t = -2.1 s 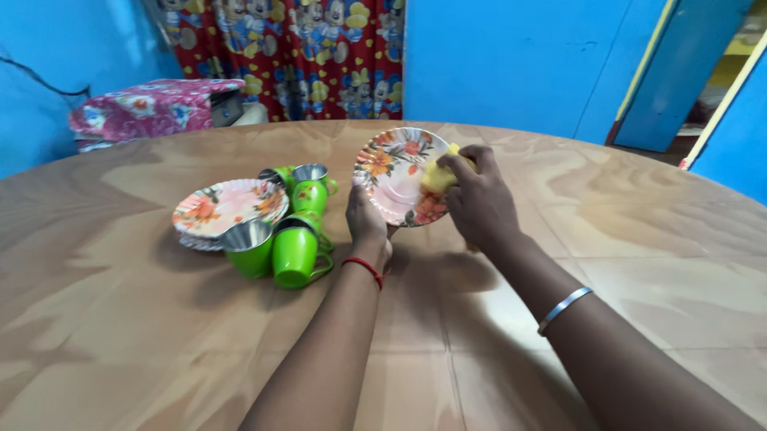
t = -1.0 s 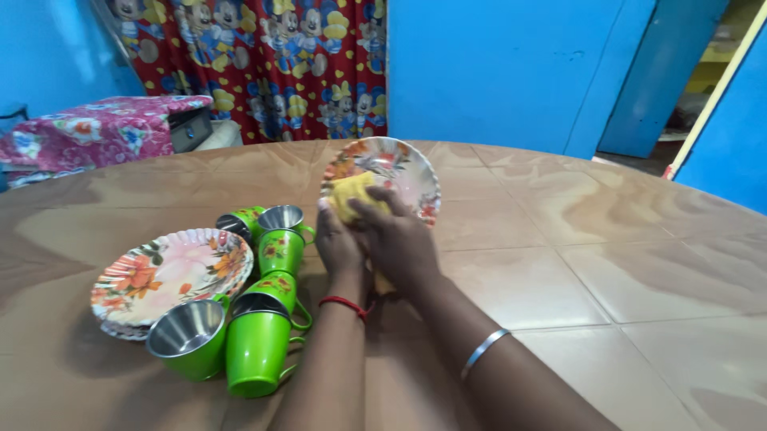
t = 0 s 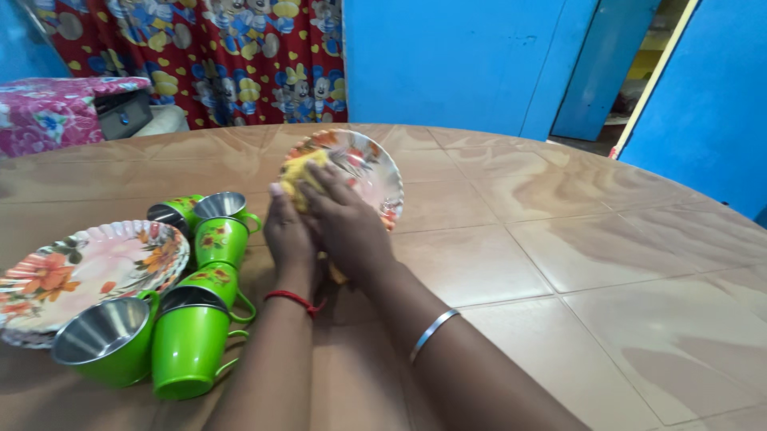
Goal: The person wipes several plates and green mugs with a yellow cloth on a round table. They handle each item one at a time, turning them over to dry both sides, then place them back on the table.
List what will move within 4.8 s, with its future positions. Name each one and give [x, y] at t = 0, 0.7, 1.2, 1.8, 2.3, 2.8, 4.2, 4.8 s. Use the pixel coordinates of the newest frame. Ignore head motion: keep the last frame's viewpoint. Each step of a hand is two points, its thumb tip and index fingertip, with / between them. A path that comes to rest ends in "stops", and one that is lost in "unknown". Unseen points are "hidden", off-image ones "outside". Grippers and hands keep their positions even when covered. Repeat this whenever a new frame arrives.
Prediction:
small floral plate: [343, 184] [345, 192] [351, 195] [366, 198] [337, 194] [353, 207] [354, 202] [367, 217]
yellow cloth: [304, 175] [312, 180] [313, 195] [327, 190] [300, 201] [381, 172] [328, 204] [400, 201]
left hand: [271, 187]/[301, 181] [274, 186]/[301, 182] [276, 192]/[304, 190] [293, 191]/[319, 186] [265, 196]/[297, 189] [299, 191]/[323, 200] [288, 195]/[312, 198] [306, 190]/[326, 200]
right hand: [313, 212]/[304, 181] [326, 208]/[315, 179] [322, 226]/[312, 208] [332, 224]/[325, 199] [319, 234]/[300, 212] [388, 201]/[381, 171] [345, 229]/[328, 211] [410, 182]/[417, 156]

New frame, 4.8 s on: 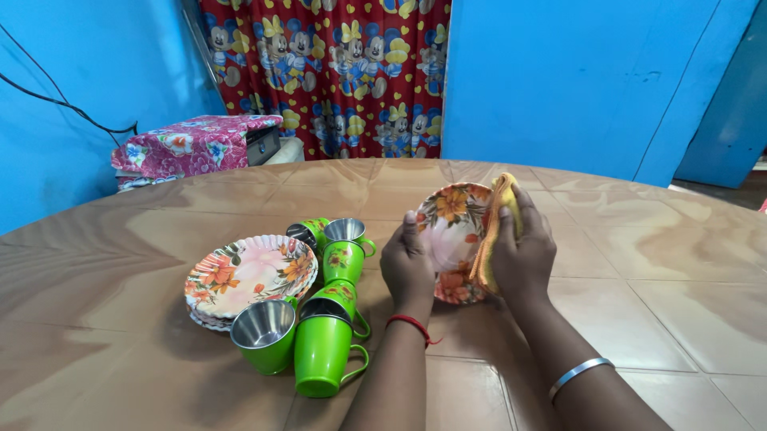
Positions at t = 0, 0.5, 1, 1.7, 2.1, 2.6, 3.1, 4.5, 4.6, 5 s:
small floral plate: [461, 243] [490, 235] [474, 246] [459, 230] [441, 229] [457, 235] [461, 216] [443, 230] [441, 223] [456, 239]
yellow cloth: [495, 230] [554, 235] [540, 238] [522, 244] [477, 227] [487, 219] [420, 228] [473, 219] [444, 212] [475, 211]
left hand: [410, 215]/[422, 225] [419, 217]/[433, 220] [421, 226]/[429, 226] [400, 218]/[418, 207] [398, 220]/[419, 206] [391, 217]/[430, 214] [391, 221]/[427, 206] [376, 221]/[411, 219] [369, 225]/[410, 214] [400, 216]/[436, 218]
right hand: [507, 212]/[515, 188] [591, 217]/[559, 200] [558, 210]/[545, 201] [559, 209]/[547, 209] [443, 232]/[446, 211] [479, 213]/[486, 187] [430, 208]/[439, 180] [474, 221]/[467, 195] [452, 232]/[439, 208] [475, 220]/[470, 191]

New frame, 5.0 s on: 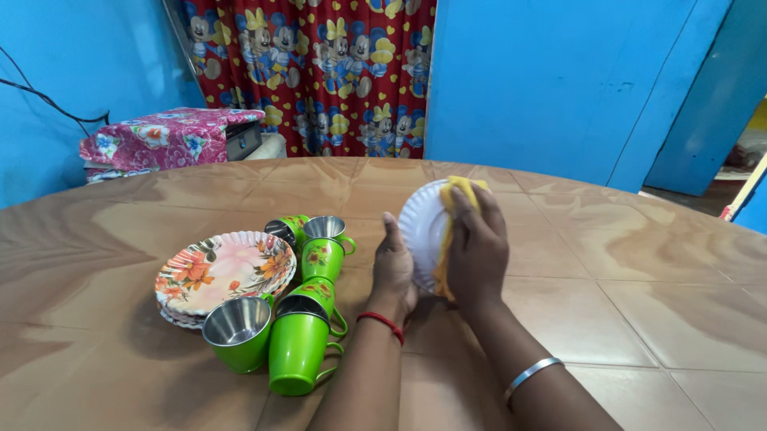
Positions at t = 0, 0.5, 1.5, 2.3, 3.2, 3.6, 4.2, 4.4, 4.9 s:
small floral plate: [439, 237] [433, 236] [410, 214] [447, 231] [472, 235] [469, 250] [438, 240] [434, 243] [437, 234]
yellow cloth: [458, 210] [440, 206] [402, 217] [404, 216] [512, 259] [514, 266] [517, 259] [515, 251] [480, 251]
left hand: [383, 214]/[420, 216] [373, 214]/[411, 218] [341, 224]/[387, 206] [366, 223]/[417, 211] [395, 211]/[430, 217] [419, 239]/[441, 239] [392, 231]/[391, 215] [387, 228]/[390, 214] [379, 223]/[391, 215]
right hand: [458, 218]/[453, 189] [440, 219]/[434, 195] [405, 244]/[391, 221] [404, 246]/[390, 225] [587, 217]/[537, 217] [578, 205]/[535, 218] [578, 209]/[541, 223] [557, 201]/[548, 211] [425, 236]/[418, 216]

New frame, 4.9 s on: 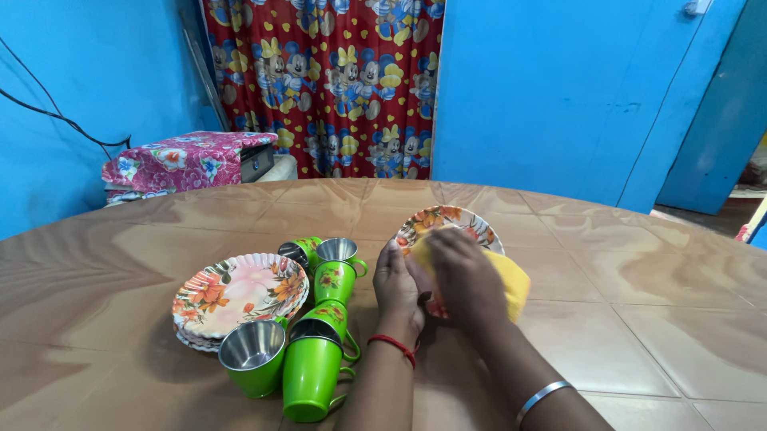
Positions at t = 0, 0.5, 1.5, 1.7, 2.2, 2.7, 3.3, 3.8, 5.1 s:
small floral plate: [448, 257] [459, 254] [447, 271] [419, 255] [406, 245] [436, 244] [470, 234] [462, 210] [446, 214]
yellow cloth: [491, 275] [489, 281] [479, 247] [447, 265] [458, 330] [484, 328] stops
left hand: [391, 245]/[403, 238] [391, 248]/[413, 240] [393, 239]/[413, 244] [361, 244]/[379, 241] [344, 245]/[357, 240] [376, 244]/[389, 231] [372, 236]/[392, 234] [366, 241]/[393, 239] [370, 244]/[402, 244]
right hand: [437, 260]/[430, 240] [422, 267]/[420, 250] [475, 248]/[478, 235] [444, 265]/[446, 253] [438, 279]/[442, 296] [504, 247]/[485, 262] [514, 245]/[501, 253] [496, 219]/[486, 229] [470, 225]/[464, 234]

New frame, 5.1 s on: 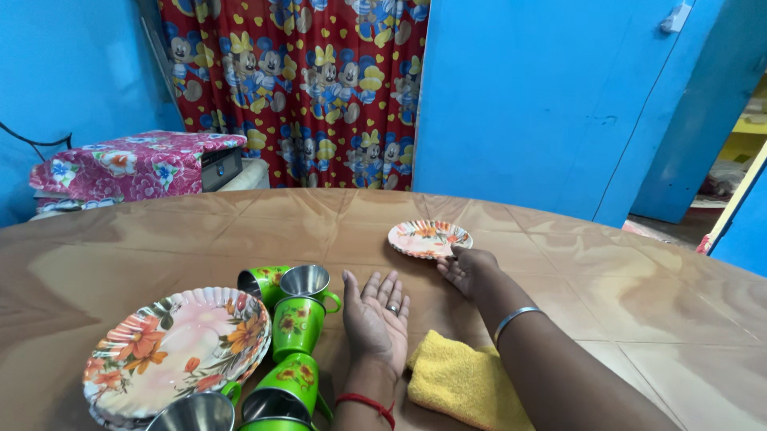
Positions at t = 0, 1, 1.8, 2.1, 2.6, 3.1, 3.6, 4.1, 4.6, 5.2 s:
yellow cloth: [465, 383] [466, 383] [465, 328] [481, 355] [504, 361] [507, 364] [489, 389] outside outside outside
green steel-lined mug: [276, 426] [276, 426] [276, 426] [276, 426] [340, 347] [348, 346] [378, 355] [371, 384] [369, 400] [367, 382]
left hand: [341, 276]/[380, 271] [361, 290]/[385, 279] [437, 361]/[428, 330] [400, 398]/[402, 355] [365, 407]/[339, 356] [368, 419]/[332, 358] [360, 413]/[361, 387] [332, 425]/[370, 421] [337, 418]/outside [304, 423]/[345, 421]
right hand: [454, 246]/[448, 255] [466, 425]/[458, 359] [480, 370]/[481, 321] [498, 401]/[502, 350] [522, 410]/[530, 355] [524, 422]/[538, 354] outside/[530, 380] outside outside outside

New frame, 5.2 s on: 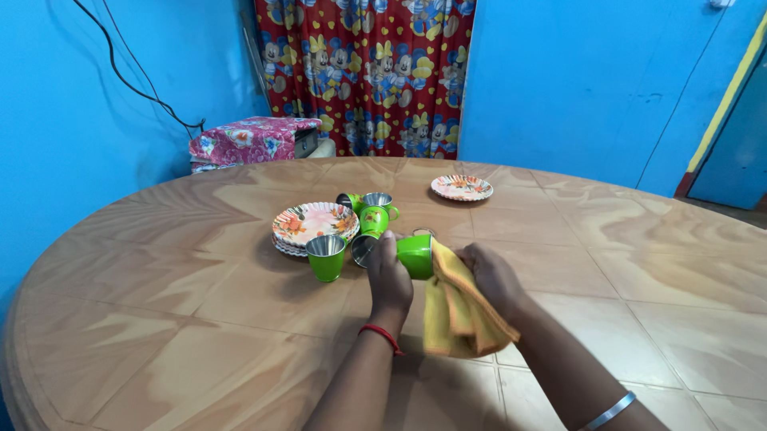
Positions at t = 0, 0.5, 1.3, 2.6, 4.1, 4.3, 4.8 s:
yellow cloth: [461, 309] [442, 288] [453, 284] [453, 290] [459, 337] [452, 339] [449, 318]
green steel-lined mug: [415, 256] [407, 247] [432, 248] [425, 250] [419, 277] [416, 272] [416, 262]
left hand: [386, 234]/[406, 243] [385, 238]/[407, 247] [415, 227]/[438, 236] [399, 229]/[434, 245] [405, 246]/[415, 260] [402, 241]/[411, 256] [396, 238]/[413, 245]
right hand: [457, 252]/[440, 257] [426, 268]/[432, 231] [449, 259]/[460, 228] [444, 266]/[452, 236] [433, 290]/[427, 284] [434, 288]/[429, 278] [438, 262]/[433, 266]

